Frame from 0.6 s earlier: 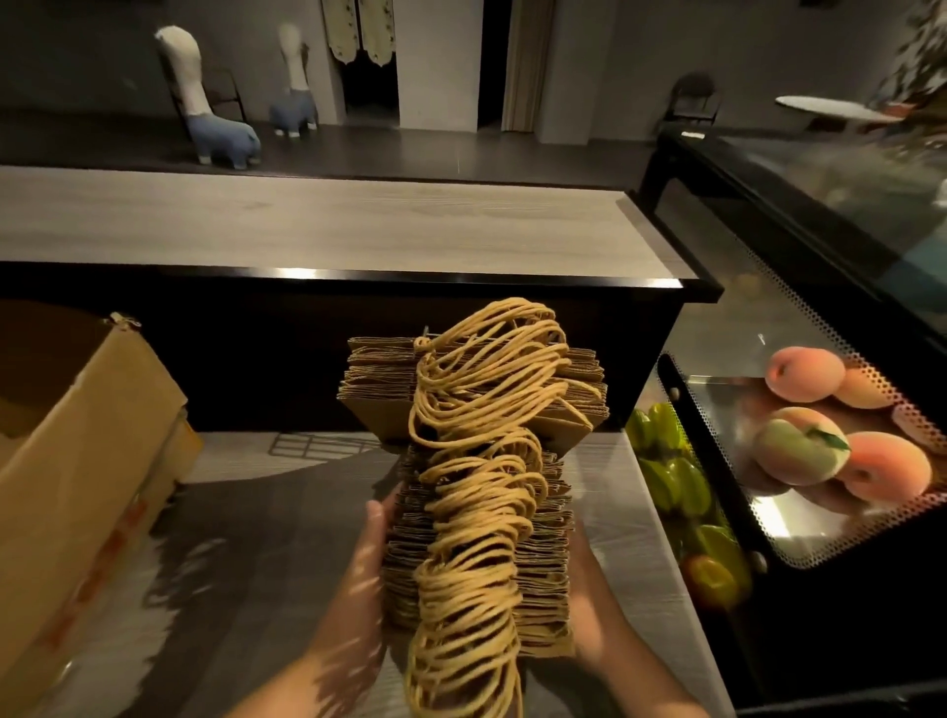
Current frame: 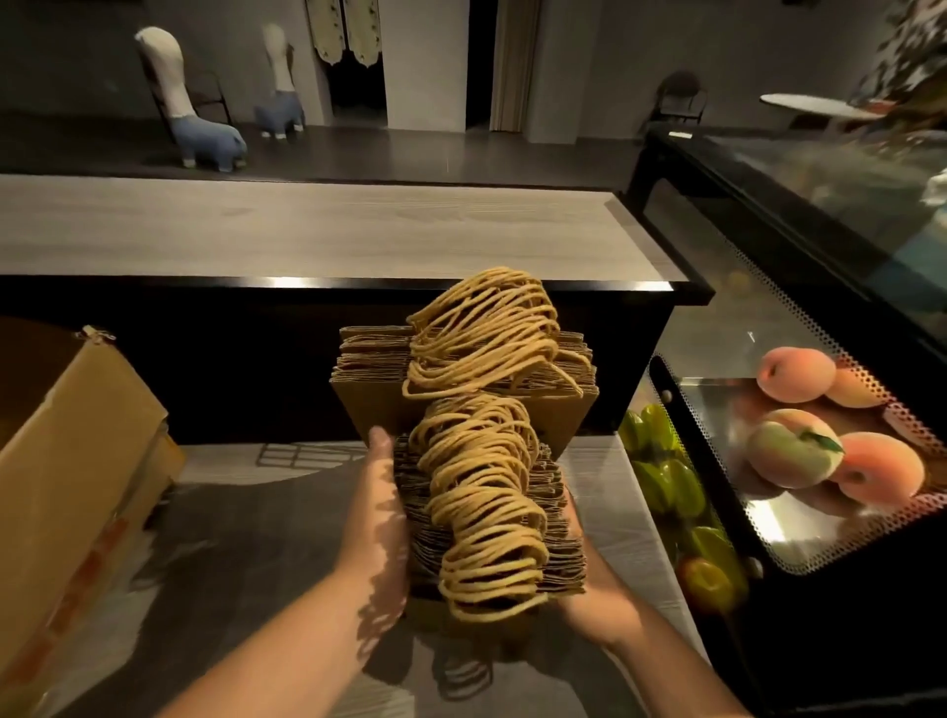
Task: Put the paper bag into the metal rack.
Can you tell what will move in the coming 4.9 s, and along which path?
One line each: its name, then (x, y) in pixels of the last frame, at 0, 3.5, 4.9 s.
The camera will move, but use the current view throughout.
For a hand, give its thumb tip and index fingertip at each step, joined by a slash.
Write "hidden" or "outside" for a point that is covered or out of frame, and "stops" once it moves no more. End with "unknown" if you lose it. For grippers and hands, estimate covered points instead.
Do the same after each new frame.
stack of small brown paper bags with twine handles: (485, 511) (456, 502) (446, 547)
left hand: (385, 421)/(451, 427) (373, 418)/(408, 398) (263, 345)/(313, 340)
right hand: (526, 569)/(532, 477) (557, 453)/(516, 430) (627, 388)/(614, 369)

